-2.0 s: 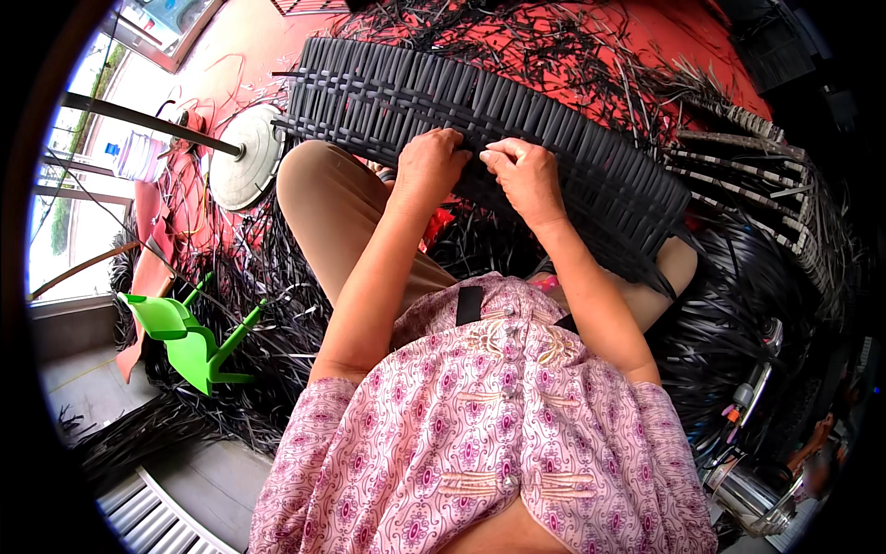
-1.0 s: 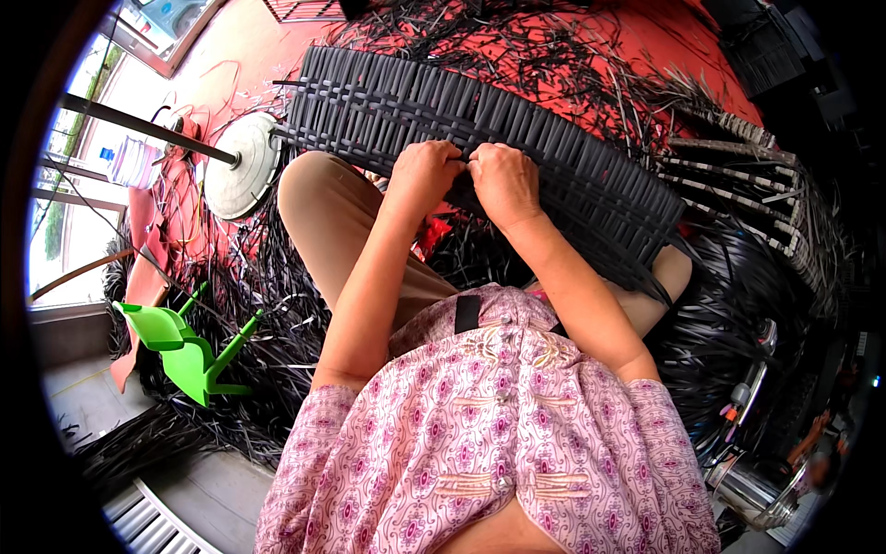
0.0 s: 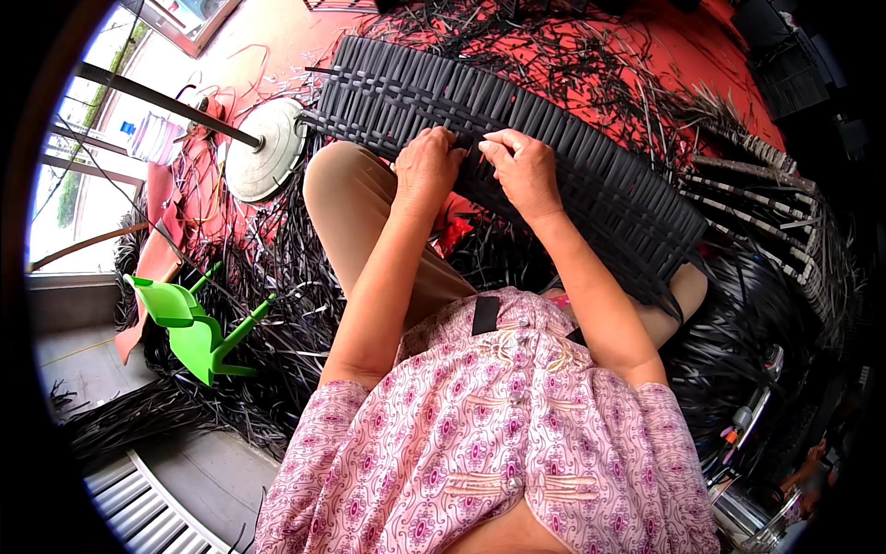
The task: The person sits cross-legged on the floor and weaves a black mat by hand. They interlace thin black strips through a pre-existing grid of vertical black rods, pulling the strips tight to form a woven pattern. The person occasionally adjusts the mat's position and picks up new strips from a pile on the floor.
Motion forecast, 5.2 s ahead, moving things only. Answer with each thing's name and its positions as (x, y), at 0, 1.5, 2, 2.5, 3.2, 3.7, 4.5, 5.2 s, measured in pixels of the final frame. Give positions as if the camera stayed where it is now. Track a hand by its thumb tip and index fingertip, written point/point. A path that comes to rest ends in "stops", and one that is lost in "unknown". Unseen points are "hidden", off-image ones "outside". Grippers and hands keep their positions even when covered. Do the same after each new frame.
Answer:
black woven mat: (523, 143) (507, 135) (510, 142) (512, 141) (513, 142) (510, 136) (495, 129) (501, 131)
thin black weaving strip: (469, 145) (463, 145) (408, 122) (430, 124) (429, 132) (421, 132) (388, 103) (399, 115)
left hand: (460, 154)/(450, 144) (455, 153)/(456, 144) (393, 119)/(390, 118) (418, 129)/(410, 125) (421, 132)/(421, 127) (413, 134)/(412, 128) (373, 107)/(373, 103) (387, 119)/(389, 114)
right hand: (484, 144)/(484, 143) (469, 145)/(474, 143) (423, 134)/(426, 117) (441, 119)/(442, 121) (434, 133)/(442, 136) (427, 132)/(433, 131) (396, 105)/(398, 108) (404, 114)/(412, 117)

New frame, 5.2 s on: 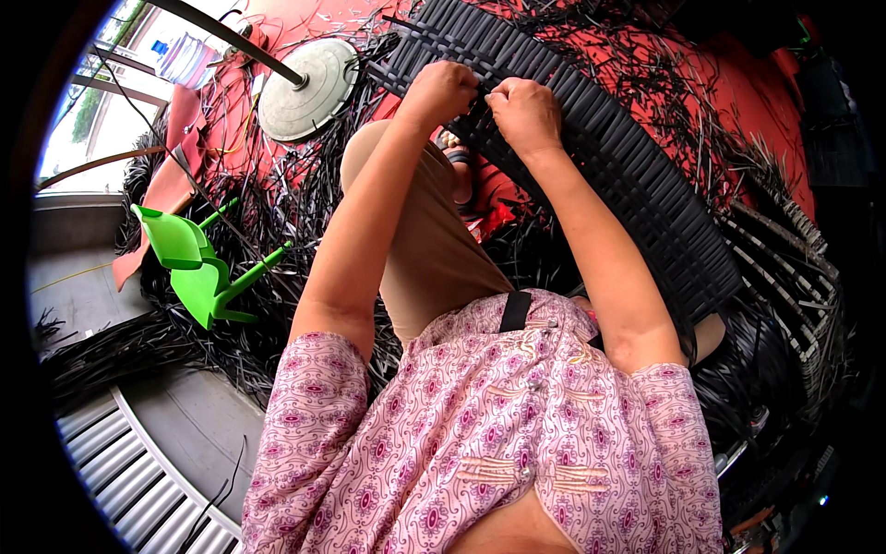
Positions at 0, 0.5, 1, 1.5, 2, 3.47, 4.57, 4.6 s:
black woven mat: (590, 141) (586, 135) (590, 138) (594, 180) (634, 170) (652, 227) stops
thin black weaving strip: (483, 91) (479, 88) (473, 87) hidden hidden (570, 213) (578, 203) (579, 201)
left hand: (469, 92)/(471, 87) (471, 96)/(474, 90) (464, 85)/(459, 88) (376, 63)/(378, 63) (419, 64)/(417, 69) (510, 193)/(510, 188) (559, 204)/(538, 195) (558, 203)/(537, 194)
right hand: (491, 93)/(497, 98) (485, 93)/(487, 94) (471, 101)/(486, 87) (743, 277)/(754, 278) (761, 244)/(747, 245) (681, 192)/(680, 168) (601, 212)/(592, 209) (599, 213)/(591, 209)

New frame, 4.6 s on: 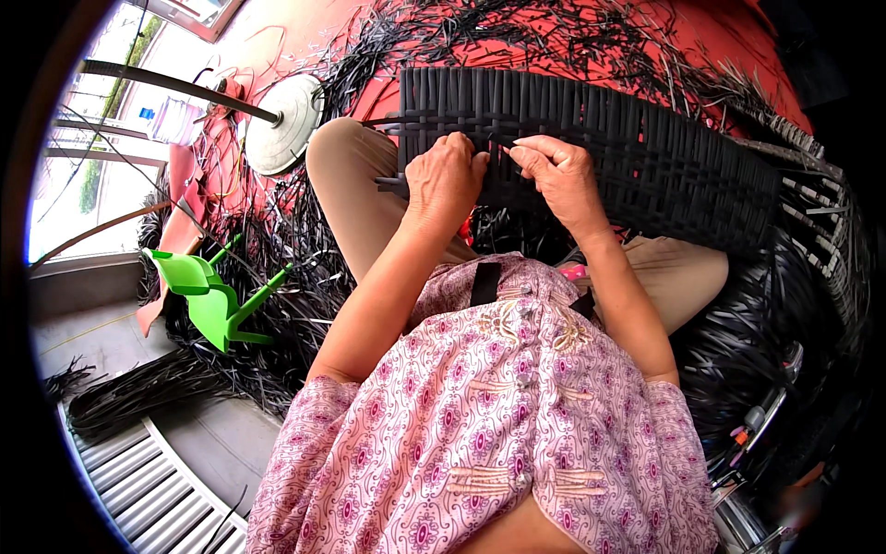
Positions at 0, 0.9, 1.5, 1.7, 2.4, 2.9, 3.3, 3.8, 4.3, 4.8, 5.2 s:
black woven mat: (592, 150) (591, 154) (587, 149) (585, 147) (590, 149) (589, 149) (587, 147) (572, 145) stops
thin black weaving strip: (501, 148) (480, 154) (436, 151) (421, 161) (455, 147) (446, 156) (438, 159) (399, 163) (414, 149) (407, 152) (403, 157)
left hand: (485, 157)/(464, 155) (473, 162)/(470, 147) (412, 156)/(409, 162) (394, 162)/(392, 170) (447, 158)/(433, 151) (438, 161)/(433, 149) (427, 163)/(422, 157) (389, 165)/(390, 169) (410, 160)/(397, 153) (401, 157)/(398, 147) (385, 157)/(386, 157)
right hand: (516, 150)/(512, 151) (495, 151)/(490, 149) (478, 165)/(472, 138) (461, 163)/(457, 138) (467, 151)/(469, 136) (462, 157)/(456, 152) (448, 160)/(450, 148) (408, 163)/(407, 160) (424, 145)/(425, 144) (415, 153)/(422, 153) (429, 172)/(429, 151)

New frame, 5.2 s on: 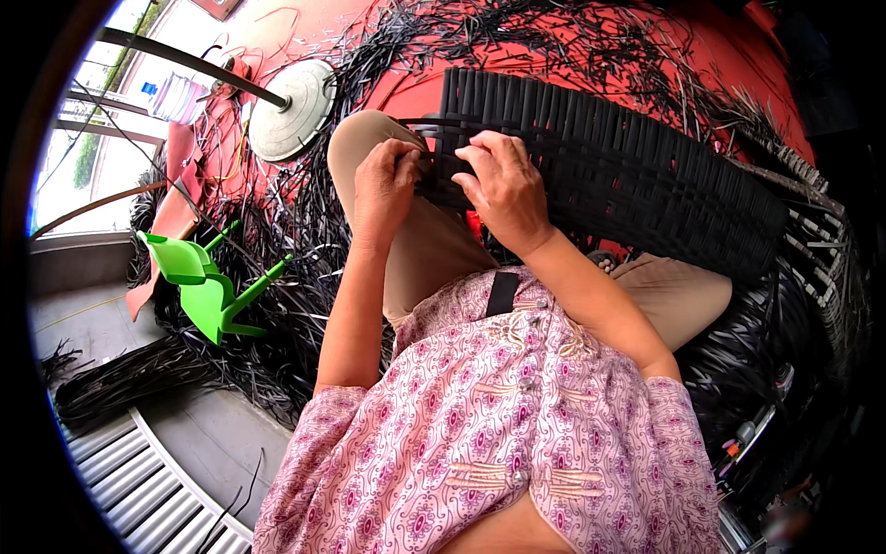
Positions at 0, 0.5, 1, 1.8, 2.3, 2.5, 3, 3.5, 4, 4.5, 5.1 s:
black woven mat: (612, 163) (609, 165) (610, 166) (625, 180) (629, 181) (615, 176) (618, 175) (619, 173) (620, 172) (621, 175) (598, 114)
left hand: (414, 156)/(414, 156) (412, 142)/(402, 156) (416, 135)/(400, 156) (397, 140)/(386, 153) (388, 141)/(382, 143) (399, 140)/(387, 148) (484, 214)/(482, 171) (492, 219)/(483, 169) (546, 232)/(538, 180) (546, 231)/(547, 166) (407, 98)/(436, 63)
right hand: (463, 178)/(467, 157) (528, 204)/(538, 180) (523, 207)/(535, 181) (515, 217)/(529, 187) (540, 212)/(542, 202) (531, 224)/(537, 189) (544, 228)/(554, 188) (631, 243)/(649, 207) (612, 235)/(647, 197) (635, 245)/(659, 209) (561, 173)/(573, 134)

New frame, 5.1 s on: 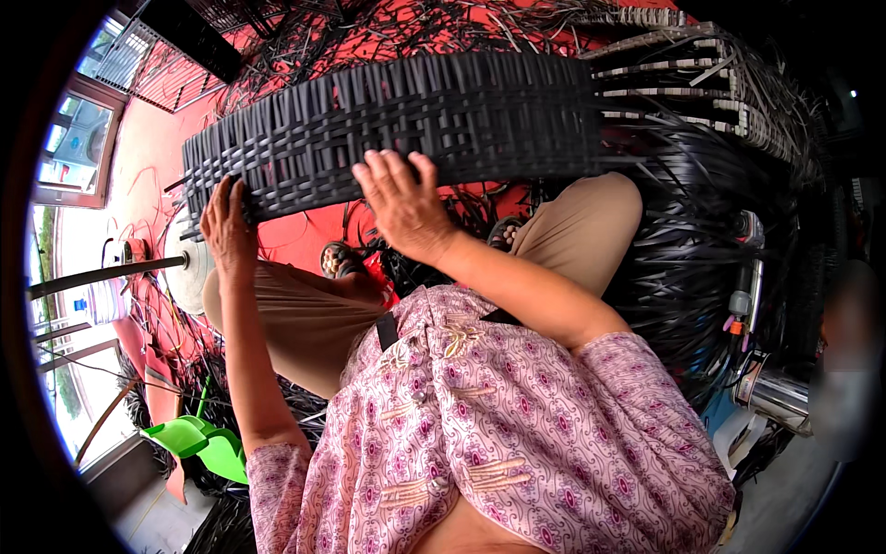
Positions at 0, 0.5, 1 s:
black woven mat: (388, 125) (381, 174) (380, 182)
left hand: (241, 220)/(241, 179) (406, 230)/(411, 203) (422, 234)/(416, 213)
right hand: (380, 202)/(366, 165) (403, 284)/(393, 276) (578, 231)/(581, 227)

